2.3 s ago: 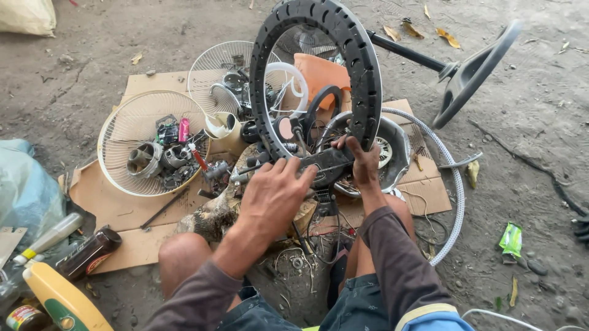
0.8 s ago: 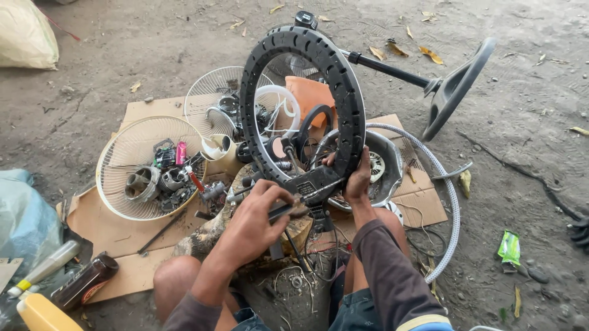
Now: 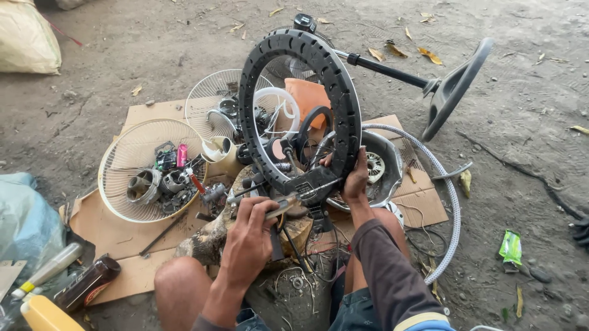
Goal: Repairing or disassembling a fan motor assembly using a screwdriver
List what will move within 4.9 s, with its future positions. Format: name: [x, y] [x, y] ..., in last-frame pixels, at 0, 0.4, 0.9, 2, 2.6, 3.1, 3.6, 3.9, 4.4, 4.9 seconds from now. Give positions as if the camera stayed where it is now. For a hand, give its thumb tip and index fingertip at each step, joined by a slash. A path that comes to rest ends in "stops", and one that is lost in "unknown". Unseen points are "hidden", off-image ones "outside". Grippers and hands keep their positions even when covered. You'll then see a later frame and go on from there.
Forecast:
left hand: [270, 219]/[275, 202] [269, 207]/[264, 207] [269, 213]/[262, 204] [267, 217]/[267, 202] [263, 223]/[277, 204] [269, 213]/[260, 207] [270, 212]/[259, 206] [270, 212]/[260, 208] [261, 213]/[243, 226] [275, 222]/[274, 203]
right hand: [366, 147]/[335, 148] [363, 147]/[334, 145] [363, 146]/[333, 144] [363, 146]/[330, 141] [362, 146]/[329, 146] [361, 147]/[329, 145] [368, 146]/[326, 155] [366, 149]/[330, 139] [363, 148]/[331, 147] [364, 150]/[333, 151]

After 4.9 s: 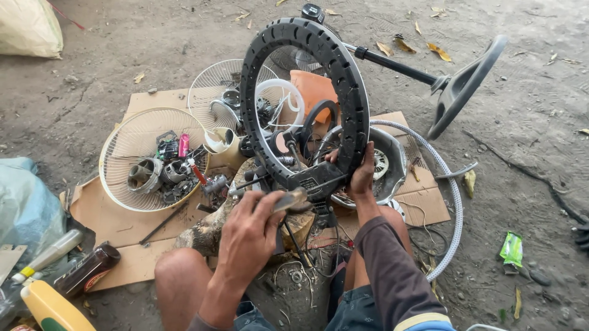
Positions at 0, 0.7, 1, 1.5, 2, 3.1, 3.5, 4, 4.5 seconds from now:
left hand: [282, 211]/[281, 192] [277, 204]/[259, 211] [275, 211]/[261, 196] [276, 220]/[265, 199] [263, 215]/[263, 200] [277, 214]/[263, 199] [267, 212]/[269, 193] [271, 205]/[261, 200] [270, 200]/[271, 195]

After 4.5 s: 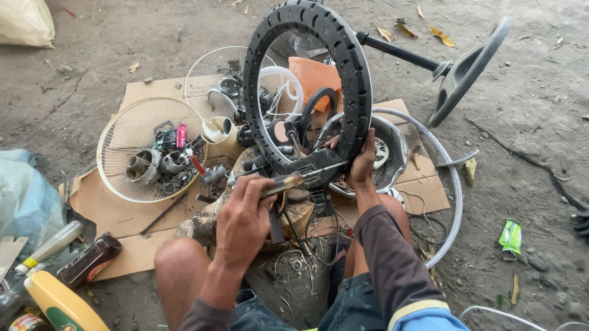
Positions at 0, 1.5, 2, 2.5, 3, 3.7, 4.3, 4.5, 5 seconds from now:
left hand: [271, 192]/[271, 187] [276, 193]/[271, 187] [278, 194]/[271, 190] [274, 194]/[273, 194] [276, 195]/[270, 188] [275, 192]/[269, 193] [275, 201]/[271, 186] [276, 201]/[272, 186] [277, 211]/[268, 189]
right hand: [380, 131]/[339, 125] [382, 132]/[338, 142] [377, 134]/[345, 130] stops

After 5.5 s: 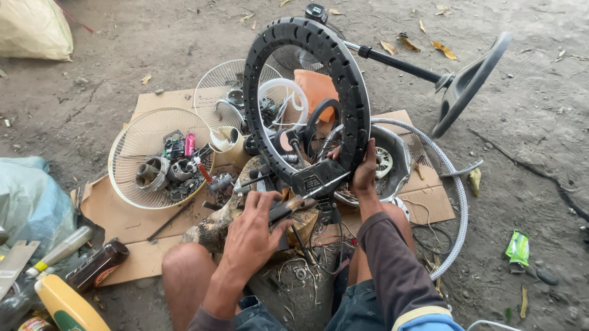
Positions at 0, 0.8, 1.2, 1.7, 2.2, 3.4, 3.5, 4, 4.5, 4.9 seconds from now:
left hand: [291, 220]/[276, 194] [288, 204]/[274, 214] [287, 200]/[276, 209] [279, 199]/[275, 205] [289, 197]/[284, 190] [294, 199]/[286, 199] [299, 207]/[285, 191] [301, 210]/[286, 194] [301, 216]/[286, 201] [313, 210]/[288, 206]
right hand: [376, 139]/[342, 137] [378, 144]/[338, 139] [378, 141]/[334, 152] [379, 138]/[334, 150] [378, 139]/[335, 140] [379, 138]/[335, 148] [378, 137]/[334, 147] [377, 138]/[336, 148] [375, 139]/[333, 152] [371, 140]/[339, 140]

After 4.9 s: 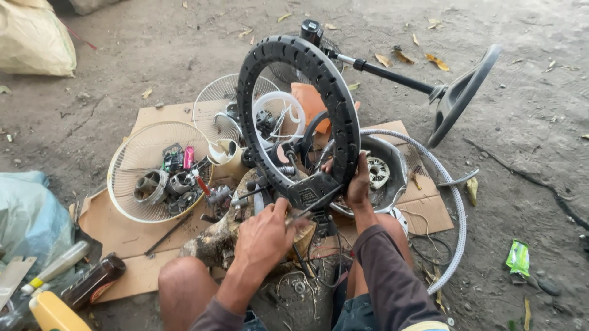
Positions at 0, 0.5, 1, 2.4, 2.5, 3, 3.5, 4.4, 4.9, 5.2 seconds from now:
screwdriver: [296, 217] [303, 217] [303, 215] [292, 218] [291, 221] [289, 218] [282, 217] [281, 219] [285, 224] [285, 225]
left hand: [310, 222]/[285, 218] [311, 216]/[289, 219] [302, 216]/[293, 214] [317, 205]/[307, 201] [316, 210]/[307, 203] [313, 207]/[307, 206] [316, 199]/[318, 198] [305, 202]/[301, 203] [312, 212]/[315, 213] [309, 214]/[315, 209]
right hand: [366, 152]/[335, 152] [368, 153]/[336, 151] [368, 152]/[336, 151] [369, 151]/[329, 162] [370, 152]/[330, 163] [365, 149]/[335, 149] [364, 152]/[328, 159] [370, 155]/[329, 165] [371, 156]/[329, 164] [366, 153]/[334, 158]

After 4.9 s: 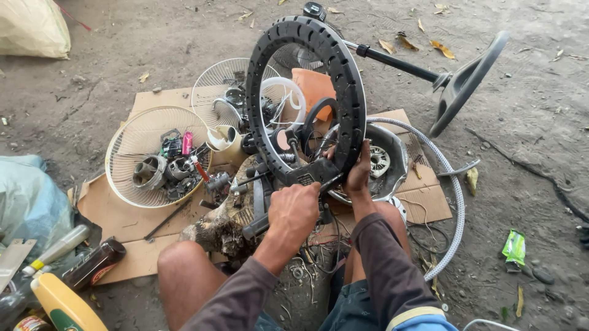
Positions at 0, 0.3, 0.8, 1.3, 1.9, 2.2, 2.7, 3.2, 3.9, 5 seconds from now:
black plastic ring housing: [306, 103] [307, 104] [304, 104] [302, 107] [314, 108] [311, 111] [296, 113] [303, 114] [312, 111] [315, 110]
screwdriver: [287, 207] [287, 208] [284, 198] [291, 207] [289, 196] [288, 204] [293, 205] [296, 204] [290, 198] [299, 197]
left hand: [314, 195]/[318, 197] [312, 198]/[318, 193] [317, 184]/[317, 181] [320, 194]/[317, 193] [316, 200]/[313, 183] [279, 222]/[275, 197] [290, 214]/[282, 206] [274, 221]/[271, 211] [273, 219]/[264, 204] [284, 219]/[286, 213]
right hand: [375, 140]/[332, 149] [370, 137]/[337, 142] [374, 141]/[331, 154] [325, 164]/[335, 148] [331, 155]/[347, 145] [330, 160]/[343, 145] [364, 149]/[337, 147] [366, 148]/[343, 146] [373, 138]/[343, 136] [379, 138]/[346, 132]

